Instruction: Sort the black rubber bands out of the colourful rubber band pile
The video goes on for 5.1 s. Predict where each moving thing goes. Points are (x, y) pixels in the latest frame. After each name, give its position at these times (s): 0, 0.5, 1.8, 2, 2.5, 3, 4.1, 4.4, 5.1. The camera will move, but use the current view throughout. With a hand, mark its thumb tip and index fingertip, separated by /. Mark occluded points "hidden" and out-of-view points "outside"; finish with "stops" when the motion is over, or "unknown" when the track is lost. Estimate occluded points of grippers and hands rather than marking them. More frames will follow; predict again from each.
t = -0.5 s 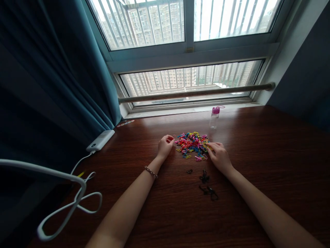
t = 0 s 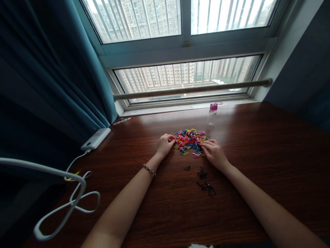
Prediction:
black rubber band: hidden hidden hidden hidden hidden hidden (195, 159) (186, 178) (186, 178)
black rubber band: hidden hidden hidden (206, 142) (208, 142) (195, 170) hidden hidden hidden
black rubber band: hidden hidden hidden hidden hidden hidden hidden (206, 143) (198, 170)
left hand: (175, 140)/(175, 140) (173, 137)/(173, 138) (176, 141)/(175, 142) (175, 141)/(175, 143) (172, 135)/(172, 138) (172, 134)/(172, 141) (198, 159)/(191, 163) (178, 137)/(177, 143) (180, 146)/(181, 146)
right hand: (203, 147)/(199, 146) (206, 146)/(201, 143) (206, 145)/(204, 145) (207, 144)/(204, 144) (208, 142)/(207, 145) (194, 167)/(199, 172) (204, 150)/(203, 147) (204, 145)/(205, 143) (199, 167)/(197, 163)

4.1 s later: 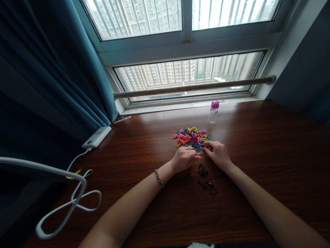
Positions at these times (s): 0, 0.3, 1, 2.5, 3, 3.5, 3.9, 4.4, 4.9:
black rubber band: (196, 158) (187, 176) stops
black rubber band: hidden (207, 141) (199, 169) hidden hidden hidden hidden hidden hidden
black rubber band: hidden hidden (182, 144) (200, 163) stops
left hand: (199, 158)/(192, 162) (179, 136)/(178, 142) (181, 144)/(182, 145) (194, 151)/(196, 149) (174, 137)/(177, 134) (175, 137)/(177, 135) (175, 137)/(176, 137) (173, 137)/(173, 137) (175, 135)/(173, 137)
right hand: (205, 148)/(204, 146) (205, 144)/(206, 141) (201, 166)/(198, 162) (211, 141)/(205, 139) (213, 139)/(208, 137) stops

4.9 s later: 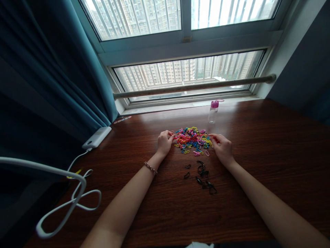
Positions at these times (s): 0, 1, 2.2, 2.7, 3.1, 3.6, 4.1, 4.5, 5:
black rubber band: (174, 134) (191, 200) stops
black rubber band: hidden hidden hidden hidden (181, 142) (197, 156) (197, 159) (197, 160) (193, 164)
left hand: (174, 135)/(173, 137) (194, 153)/(191, 156) (179, 148)/(181, 148) (179, 146)/(179, 147) (181, 144)/(181, 144) (195, 158)/(194, 159) (197, 159)/(191, 160) (197, 161)/(190, 161) (186, 144)/(181, 149)
right hand: (212, 138)/(209, 136) (211, 136)/(208, 132) (215, 134)/(210, 138) (203, 144)/(202, 155) (216, 132)/(212, 138) (211, 135)/(207, 137) (209, 137)/(203, 137) (211, 135)/(208, 133) (209, 138)/(205, 139)

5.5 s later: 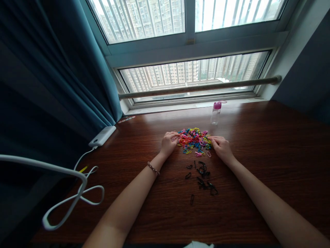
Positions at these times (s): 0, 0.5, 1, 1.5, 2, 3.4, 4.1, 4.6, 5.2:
black rubber band: hidden hidden (206, 141) (197, 157) (196, 165) hidden hidden hidden hidden
black rubber band: hidden hidden hidden hidden hidden hidden (181, 138) (194, 151) (198, 159)
left hand: (179, 137)/(181, 137) (181, 139)/(184, 139) (182, 140)/(182, 140) (181, 140)/(181, 141) (181, 140)/(182, 138) (180, 140)/(182, 140) (184, 140)/(184, 141) (196, 153)/(194, 155) (199, 159)/(197, 160)
right hand: (211, 139)/(207, 139) (212, 139)/(210, 138) (206, 142)/(206, 142) (198, 155)/(200, 158) (195, 164)/(202, 168) (209, 144)/(207, 140) (206, 144)/(206, 136) (206, 143)/(205, 137) (210, 140)/(208, 136)

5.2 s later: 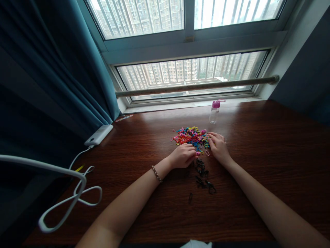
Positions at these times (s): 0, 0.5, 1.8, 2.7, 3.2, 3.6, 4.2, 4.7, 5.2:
black rubber band: hidden (211, 137) (194, 166) hidden hidden hidden hidden hidden hidden
black rubber band: hidden hidden hidden (184, 139) (190, 151) (194, 158) stops
left hand: (198, 158)/(195, 159) (198, 162)/(194, 162) (187, 142)/(188, 142) (184, 139)/(184, 139) (192, 151)/(192, 151) (192, 158)/(194, 156) (180, 135)/(180, 138) stops
right hand: (209, 139)/(206, 135) (213, 137)/(210, 135) (193, 166)/(196, 165) (208, 142)/(203, 137) (207, 143)/(201, 137) (207, 143)/(202, 137) (208, 142)/(202, 137) (209, 141)/(205, 137) (211, 140)/(206, 137)

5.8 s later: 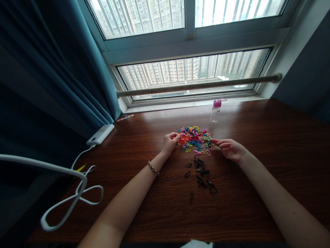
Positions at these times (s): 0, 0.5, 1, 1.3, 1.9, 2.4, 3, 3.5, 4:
black rubber band: (211, 143) (203, 154) (199, 160) hidden hidden hidden hidden hidden hidden
black rubber band: hidden hidden hidden hidden hidden (208, 134) (202, 151) (199, 155) hidden
left hand: (181, 135)/(181, 138) (182, 135)/(181, 138) (182, 135)/(181, 138) (183, 137)/(184, 139) (187, 140)/(188, 140) (181, 138)/(183, 137) (181, 138)/(183, 137) (184, 139)/(185, 139) (179, 139)/(180, 140)
right hand: (218, 144)/(212, 138) (213, 151)/(205, 148) (212, 156)/(204, 155) (216, 142)/(208, 140) (215, 143)/(205, 140) (212, 141)/(208, 132) (211, 147)/(205, 148) (209, 147)/(203, 150) (214, 139)/(212, 138)

